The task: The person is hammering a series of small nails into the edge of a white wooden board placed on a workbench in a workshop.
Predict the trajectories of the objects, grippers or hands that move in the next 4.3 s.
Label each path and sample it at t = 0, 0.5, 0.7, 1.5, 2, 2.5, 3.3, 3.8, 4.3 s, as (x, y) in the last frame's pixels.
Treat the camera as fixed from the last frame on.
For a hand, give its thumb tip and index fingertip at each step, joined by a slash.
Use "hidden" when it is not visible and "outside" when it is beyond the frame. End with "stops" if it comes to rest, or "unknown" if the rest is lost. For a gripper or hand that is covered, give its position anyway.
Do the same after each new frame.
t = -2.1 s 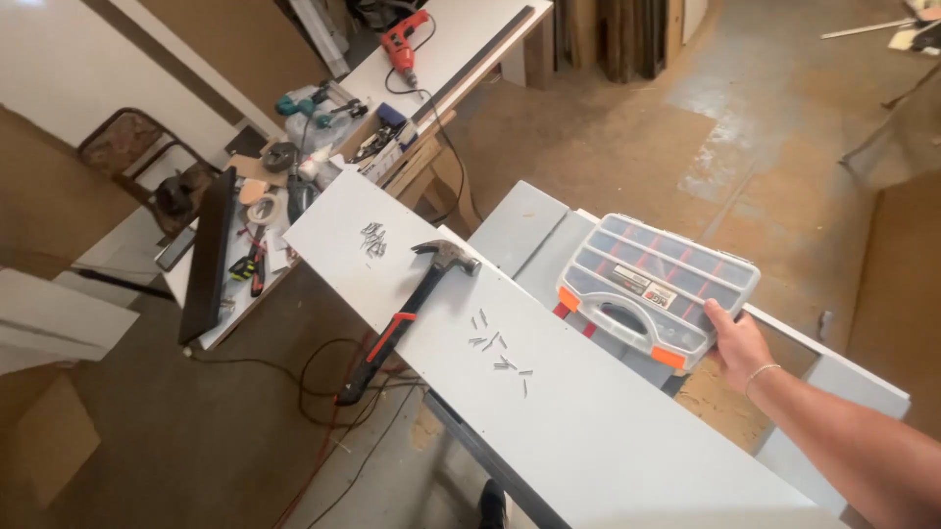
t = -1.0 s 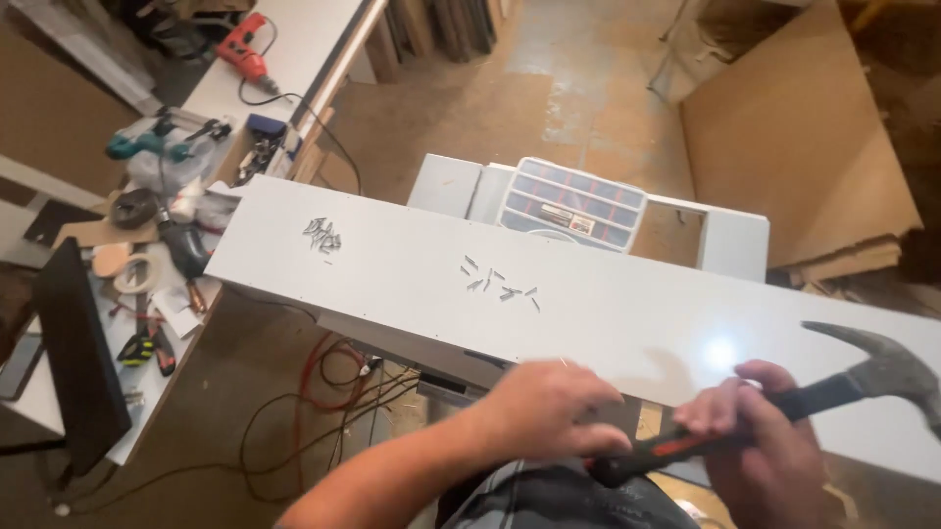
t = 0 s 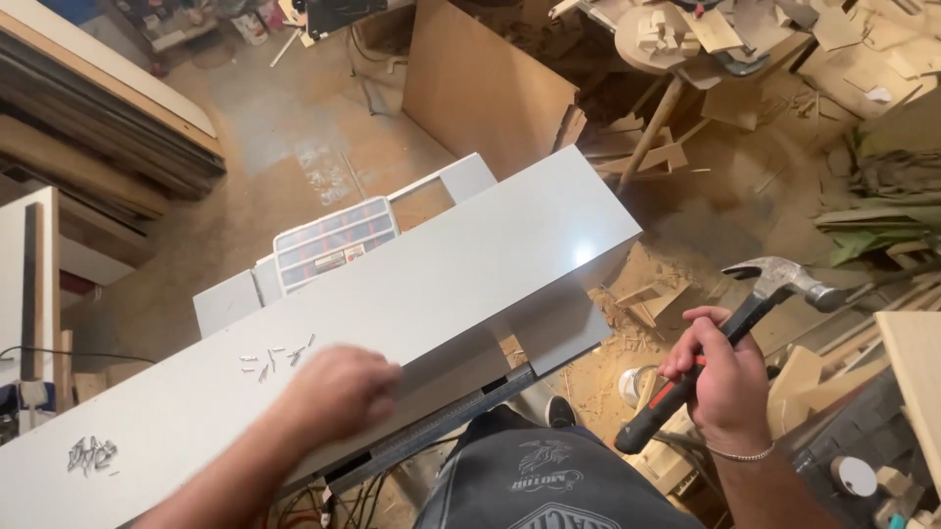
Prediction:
claw hammer with black and red handle: (723, 338) (677, 214) (594, 170) (632, 251) (638, 263) (656, 195) (642, 193) (642, 193) (640, 178)
left hand: (382, 398)/(379, 397) (501, 469)/(488, 475) (491, 440)/(477, 433) (565, 148)/(572, 144) (573, 136)/(575, 137) (575, 133)/(580, 137) (573, 134)/(577, 139) (573, 135)/(578, 139) (590, 138)/(581, 132)
right hand: (696, 324)/(687, 320) (657, 198)/(649, 192) (597, 190)/(606, 154) (631, 218)/(630, 220) (645, 245)/(645, 229) (687, 189)/(676, 164) (674, 187)/(658, 156) (675, 186)/(658, 157) (676, 179)/(660, 145)

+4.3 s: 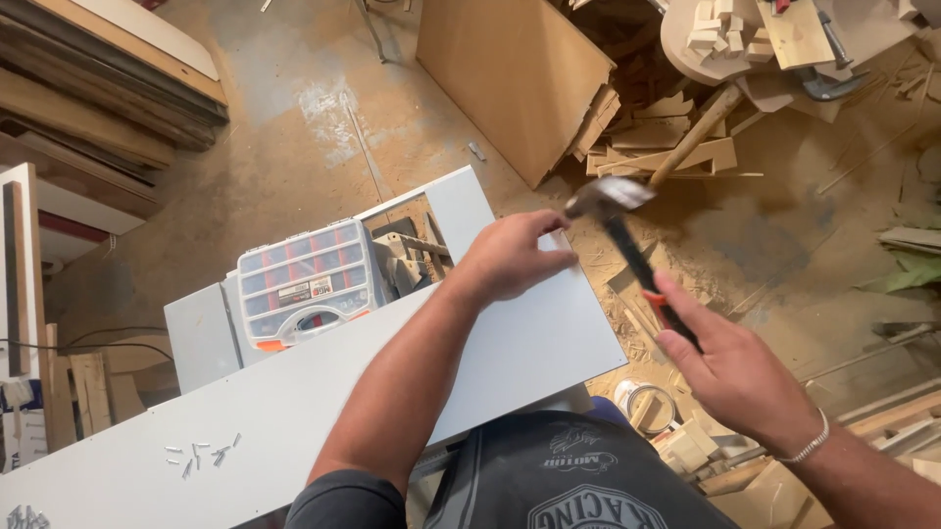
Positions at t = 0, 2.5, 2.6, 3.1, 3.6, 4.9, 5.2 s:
claw hammer with black and red handle: (641, 273) hidden (551, 372) (614, 406) (748, 326) (666, 331) (659, 332)
left hand: (570, 253)/(566, 228) (216, 446)/(214, 445) (209, 447)/(225, 450) (304, 520)/(300, 520) outside (566, 268)/(569, 269) (565, 264)/(571, 268)

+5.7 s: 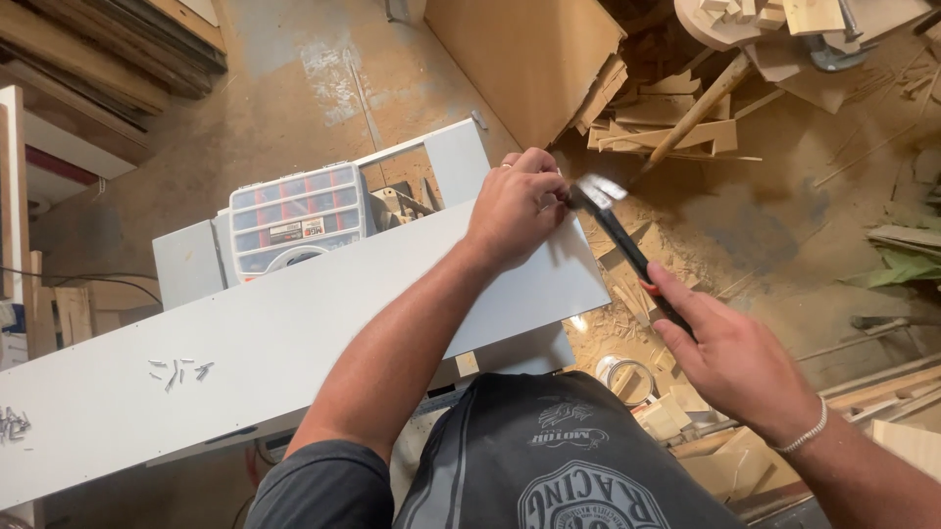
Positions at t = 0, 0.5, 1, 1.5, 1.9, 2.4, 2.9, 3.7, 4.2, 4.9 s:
claw hammer with black and red handle: (640, 267) (652, 258) (649, 259) (630, 262) (634, 255) (618, 263) (666, 259) (566, 304) (519, 347) (555, 348)
left hand: (565, 204)/(564, 207) (555, 206)/(566, 199) (521, 204)/(555, 177) (524, 205)/(555, 176) (522, 209)/(557, 174) (523, 203)/(555, 174) (566, 224)/(566, 194) (180, 380)/(192, 364) (177, 377)/(187, 386) (160, 383)/(146, 389)
right hand: (664, 325)/(657, 263) (666, 326)/(662, 258) (658, 323)/(661, 264) (649, 319)/(641, 267) (650, 320)/(652, 263) (641, 319)/(630, 270) (671, 329)/(684, 267) (574, 373)/(585, 302) (521, 414)/(524, 348) (554, 408)/(568, 344)

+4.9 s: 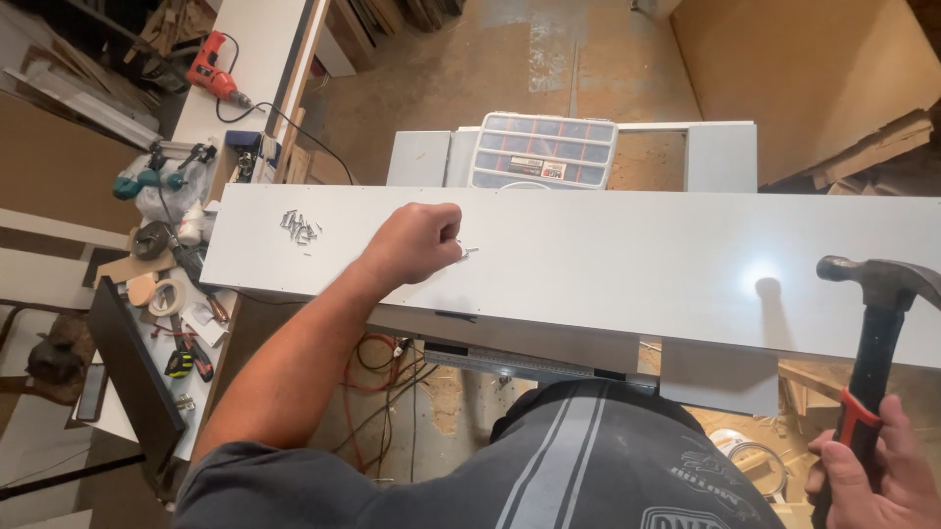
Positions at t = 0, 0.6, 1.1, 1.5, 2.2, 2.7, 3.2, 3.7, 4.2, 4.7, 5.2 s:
claw hammer with black and red handle: (866, 385) outside outside outside outside outside outside outside outside outside outside
left hand: (443, 246)/(437, 246) (642, 394)/(668, 394) (812, 511)/(809, 516) (895, 357)/(910, 364) outside outside outside (898, 264)/outside (920, 248)/(931, 187) (936, 240)/(877, 203) (933, 241)/(878, 204)
right hand: (834, 445)/(889, 387) (928, 432)/outside outside outside outside outside outside outside outside outside outside

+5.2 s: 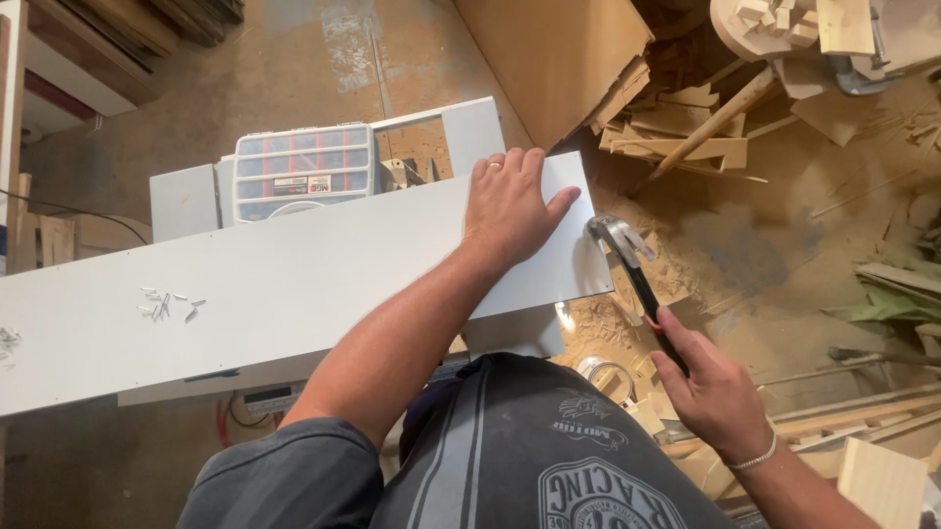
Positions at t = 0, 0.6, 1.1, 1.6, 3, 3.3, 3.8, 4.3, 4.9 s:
claw hammer with black and red handle: (645, 297) (662, 288) hidden hidden (377, 318) (344, 317) (341, 335) (403, 341) (549, 298)
left hand: (575, 188)/(542, 163) (591, 234)/(578, 165) (579, 280)/(559, 202) (234, 341)/(244, 335) (156, 480)/(159, 477) (126, 496)/(151, 501) (153, 490)/(168, 489) (223, 429)/(224, 432) (266, 349)/(270, 351)

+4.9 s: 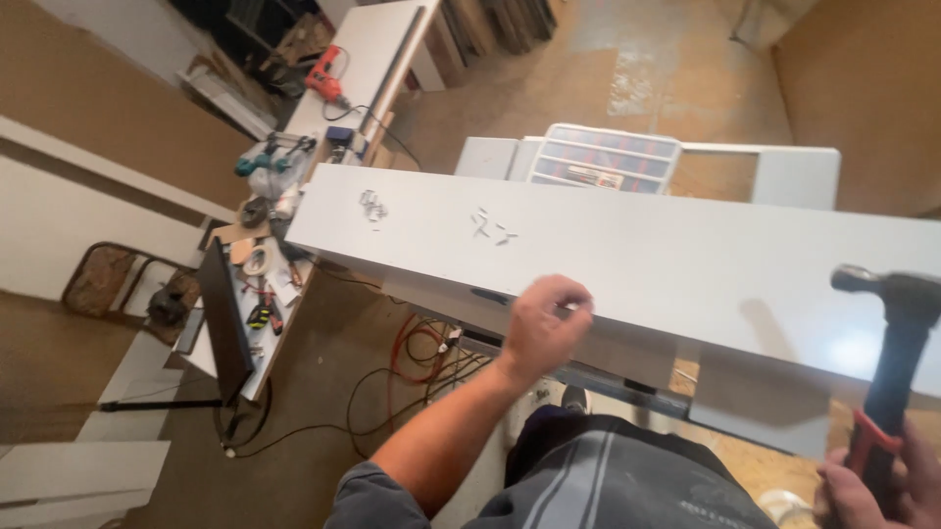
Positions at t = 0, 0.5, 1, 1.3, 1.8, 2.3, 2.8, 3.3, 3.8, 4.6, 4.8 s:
claw hammer with black and red handle: (885, 400) outside outside outside outside outside (886, 431) (846, 324) (818, 270) (825, 265) (789, 266)
small metal nail: hidden (583, 191) (746, 215) (748, 214) (749, 214) (746, 215) (756, 212) (757, 209) (757, 208) hidden hidden
left hand: (584, 303)/(590, 306) (570, 192)/(566, 196) (729, 217)/(738, 220) (737, 212)/(743, 216) (738, 212)/(745, 221) (728, 208)/(736, 208) (741, 210)/(749, 218) (742, 205)/(747, 214) (740, 203)/(748, 213) (746, 227)/(752, 201) (755, 242)/(736, 214)
right hand: (828, 469)/(891, 414) outside outside (913, 520)/outside outside outside (839, 499)/(896, 435) (825, 398)/(863, 332) (799, 335)/(831, 275) (801, 326)/(839, 275) (775, 320)/(808, 273)

